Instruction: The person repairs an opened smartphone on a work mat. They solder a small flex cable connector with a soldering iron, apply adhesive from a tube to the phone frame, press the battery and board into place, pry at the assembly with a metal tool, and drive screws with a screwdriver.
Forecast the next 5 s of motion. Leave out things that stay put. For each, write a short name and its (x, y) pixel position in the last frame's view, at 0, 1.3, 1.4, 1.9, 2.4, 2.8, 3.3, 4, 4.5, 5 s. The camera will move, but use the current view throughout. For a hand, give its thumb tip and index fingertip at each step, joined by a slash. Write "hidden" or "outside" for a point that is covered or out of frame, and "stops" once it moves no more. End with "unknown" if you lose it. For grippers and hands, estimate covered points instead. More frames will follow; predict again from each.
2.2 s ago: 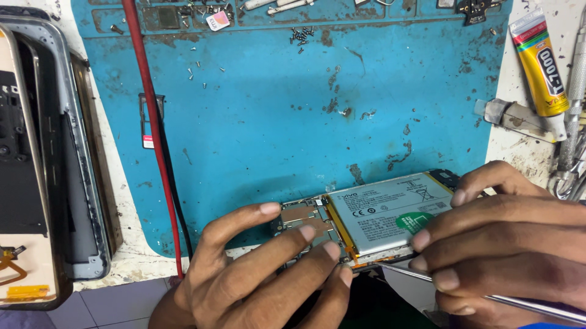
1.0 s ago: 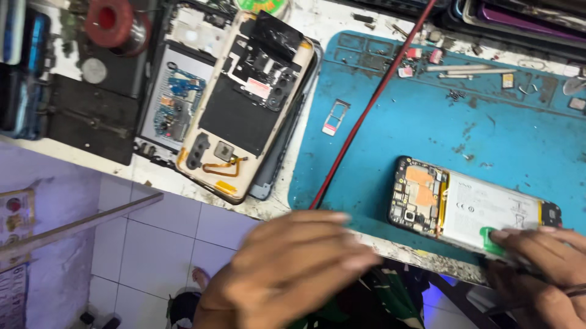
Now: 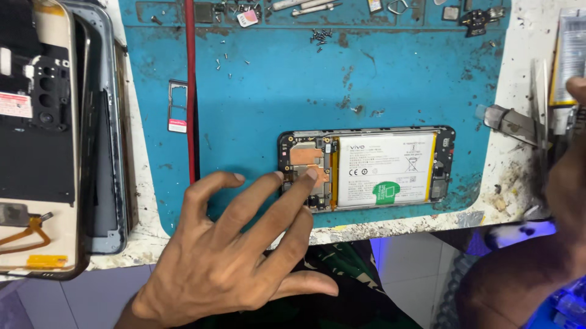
left hand: (324, 293)/(287, 223) (321, 255)/(322, 232) (321, 255)/(322, 232) (320, 252)/(321, 231) (320, 254)/(316, 229) (331, 280)/(314, 235) (337, 299)/(313, 226) (337, 300)/(303, 213) stops
right hand: (577, 143)/(561, 124) (395, 187)/(356, 157) (395, 184)/(356, 155) (393, 198)/(355, 163) (382, 197)/(344, 153) (382, 190)/(339, 143) (390, 188)/(351, 154) (384, 191)/(339, 161) (394, 180)/(332, 189) (387, 190)/(337, 155)

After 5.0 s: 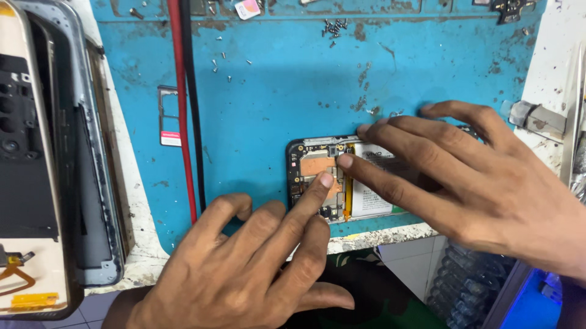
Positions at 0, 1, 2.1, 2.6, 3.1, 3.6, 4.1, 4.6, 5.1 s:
black motherboard cover with graphite sheet: (18, 114) (18, 114) outside outside (149, 149) (302, 172) (324, 190) (328, 191) (358, 278)
left hand: (350, 305)/(310, 219) (361, 244)/(337, 179) outside unknown
right hand: (399, 191)/(348, 156) (421, 171)/(363, 132) (397, 141)/(357, 103) (399, 136)/(363, 100) (389, 233)/(472, 173) unknown

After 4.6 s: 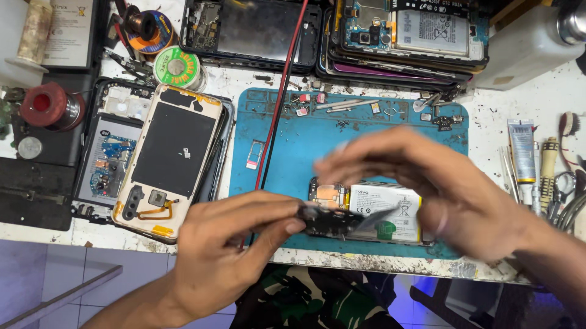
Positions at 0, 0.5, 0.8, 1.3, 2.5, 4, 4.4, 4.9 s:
black motherboard cover with graphite sheet: (334, 221) (343, 264) (341, 247) (348, 230) (511, 256) (341, 221) (342, 221) (346, 224)
left hand: (298, 223)/(303, 205) (306, 274)/(323, 224) (305, 260)/(321, 229) (295, 224)/(325, 227) (316, 254)/(307, 174) (313, 278)/(313, 234) (313, 275)/(310, 232) (310, 274)/(308, 232)
right hand: (396, 244)/(338, 160) (381, 302)/(337, 236) (365, 295)/(325, 212) (369, 279)/(346, 186) (503, 286)/(541, 240) (346, 241)/(343, 196) (349, 250)/(341, 205) (373, 248)/(342, 238)

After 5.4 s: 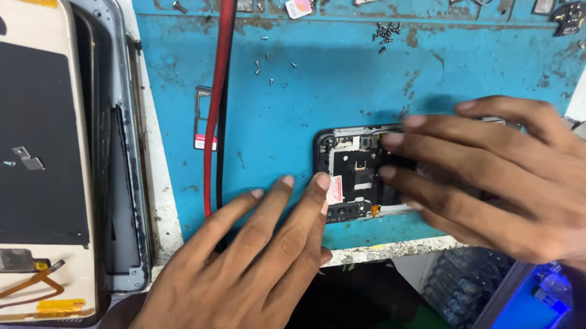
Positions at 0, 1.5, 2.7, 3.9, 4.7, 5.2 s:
left hand: (321, 264)/(311, 225) (376, 282)/(329, 187) (373, 293)/(332, 188) (370, 293)/(337, 182) (328, 237)/(338, 172) (339, 241)/(339, 176)
right hand: (381, 193)/(355, 173) (395, 207)/(367, 162) (412, 210)/(387, 184) (412, 185)/(369, 164) (408, 213)/(366, 207) (415, 195)/(374, 201)

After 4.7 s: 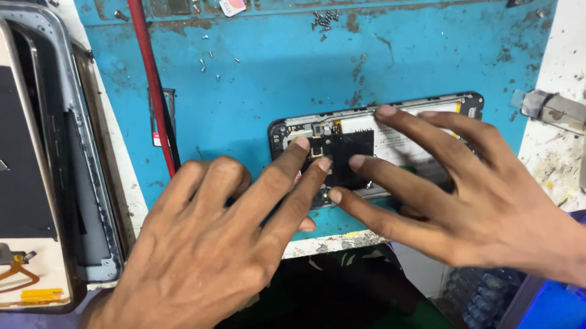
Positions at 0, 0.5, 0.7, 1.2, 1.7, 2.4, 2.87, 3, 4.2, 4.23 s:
left hand: (303, 226)/(307, 161) (315, 230)/(309, 165) (323, 217)/(310, 162) (321, 204)/(315, 167) (324, 202)/(313, 165) (319, 216)/(310, 167) (316, 215)/(313, 166) (313, 213)/(309, 166) (313, 231)/(287, 153) (314, 231)/(287, 153)
right hand: (388, 200)/(341, 195) (392, 180)/(348, 188) (367, 208)/(351, 188) (356, 210)/(373, 155) (364, 216)/(371, 171) (368, 217)/(344, 206) (382, 198)/(366, 190) (399, 193)/(382, 184) (387, 219)/(364, 215) (391, 219)/(370, 216)

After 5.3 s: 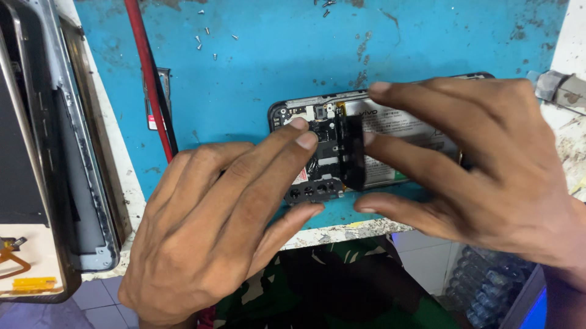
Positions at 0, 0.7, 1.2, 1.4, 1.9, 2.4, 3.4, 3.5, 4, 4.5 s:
black motherboard cover with graphite sheet: (322, 154) (319, 150) (317, 147) (318, 148) (317, 143) (326, 147) (328, 136) stops
left hand: (316, 211)/(297, 132) (284, 208)/(298, 140) (286, 215)/(288, 136) (294, 220)/(296, 150) (350, 274)/(327, 176) (352, 253)/(328, 171) (365, 272)/(313, 147) (374, 267)/(322, 142) (391, 256)/(317, 144) (379, 257)/(332, 130)
right hand: (373, 207)/(389, 145) (343, 196)/(339, 122) (342, 196)/(338, 120) (341, 198)/(335, 113) (346, 192)/(341, 125) (368, 221)/(368, 169) outside unknown

